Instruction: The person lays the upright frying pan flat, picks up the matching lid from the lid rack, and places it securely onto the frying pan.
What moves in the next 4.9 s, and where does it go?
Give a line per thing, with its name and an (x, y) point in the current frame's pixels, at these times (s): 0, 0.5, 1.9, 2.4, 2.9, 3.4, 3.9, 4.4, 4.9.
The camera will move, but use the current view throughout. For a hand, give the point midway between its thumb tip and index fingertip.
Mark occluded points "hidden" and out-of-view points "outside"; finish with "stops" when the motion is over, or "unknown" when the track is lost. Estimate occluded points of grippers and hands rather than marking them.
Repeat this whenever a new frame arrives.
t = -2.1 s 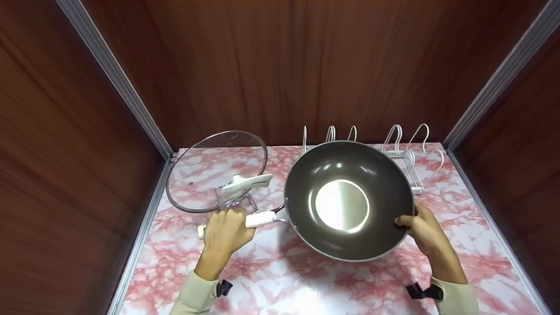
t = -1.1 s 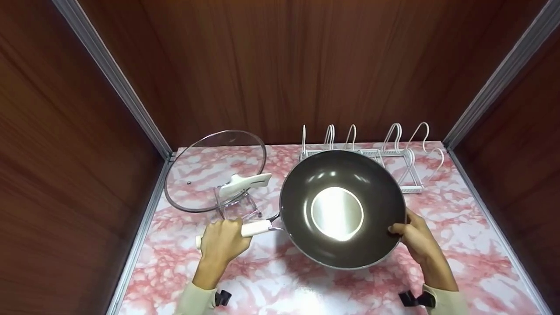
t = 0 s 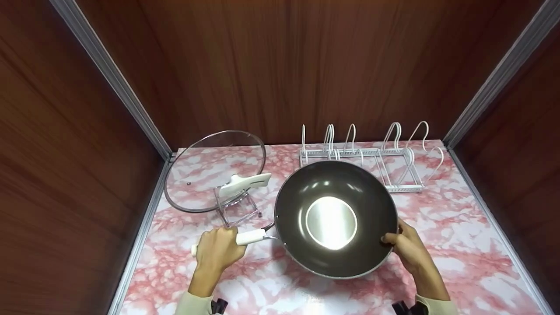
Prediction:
dark frying pan with white handle: (336, 220) (334, 223) (330, 230) (329, 233) stops
left hand: (238, 239) (238, 242) (238, 246) stops
right hand: (387, 223) (384, 226) (379, 235) (377, 238) stops

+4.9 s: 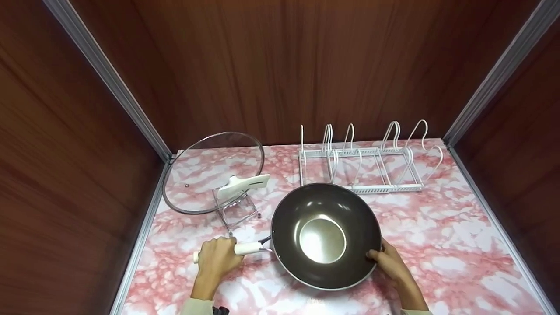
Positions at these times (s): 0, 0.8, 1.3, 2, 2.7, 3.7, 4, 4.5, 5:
left hand: (238, 249) (242, 249) (248, 251) (251, 246) (249, 244) (245, 231) (245, 228) (242, 224) (238, 221)
right hand: (374, 241) (371, 239) (371, 239) (378, 235) (382, 230) (381, 221) (377, 220) (367, 216) (351, 212)

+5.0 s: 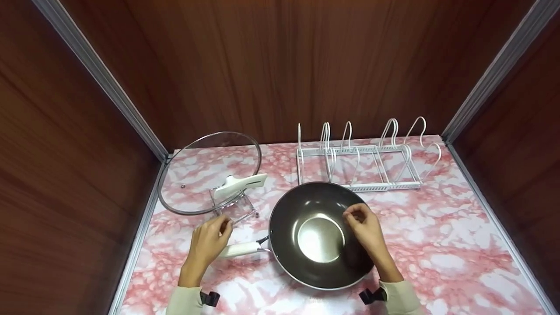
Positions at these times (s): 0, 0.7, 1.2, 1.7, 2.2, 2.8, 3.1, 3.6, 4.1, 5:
left hand: (235, 221) (229, 218) (227, 214) (224, 209) (225, 207) (228, 206) stops
right hand: (349, 210) (327, 209) (316, 207) (304, 202) (292, 198) (283, 196) (280, 193) (273, 190) (266, 185) (256, 180)

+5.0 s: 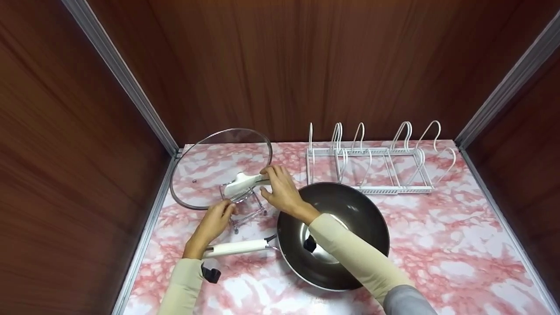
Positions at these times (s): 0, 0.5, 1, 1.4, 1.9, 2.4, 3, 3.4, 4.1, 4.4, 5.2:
right hand: (266, 178) (265, 177) (261, 177) (259, 179) (258, 181) (259, 181) (257, 180) (258, 179) (254, 182) stops

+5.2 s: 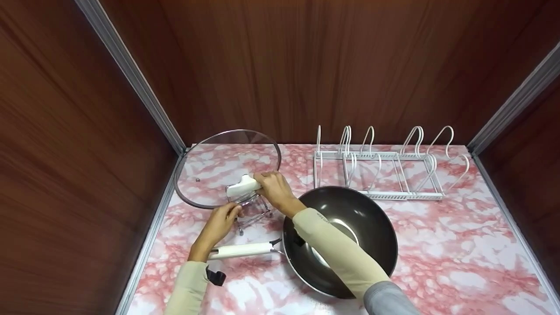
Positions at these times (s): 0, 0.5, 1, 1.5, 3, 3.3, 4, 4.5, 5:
glass lid with white handle: (228, 170) (226, 169) (225, 166) (225, 161) (225, 153) (226, 150) (232, 145) (243, 143) (248, 144)
right hand: (260, 184) (260, 184) (259, 181) (259, 178) (258, 170) (259, 170) (269, 168) (277, 165) (283, 166)

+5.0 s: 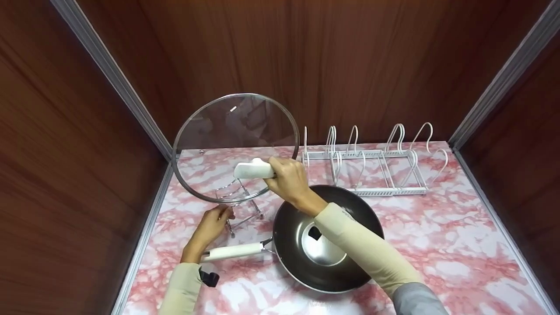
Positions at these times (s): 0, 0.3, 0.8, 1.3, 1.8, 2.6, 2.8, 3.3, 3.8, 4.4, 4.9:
glass lid with white handle: (236, 148) (240, 151) (247, 152) (254, 155) (258, 158) (265, 168) (267, 170) (273, 176) (275, 184) (281, 193) (288, 198)
left hand: (237, 209) (238, 208) (237, 206) (239, 206) (241, 211) (254, 250) (253, 254) (247, 252) stops
right hand: (272, 168) (276, 169) (281, 168) (292, 172) (295, 174) (300, 177) (303, 178) (308, 183) (311, 190) (318, 197) (325, 202)

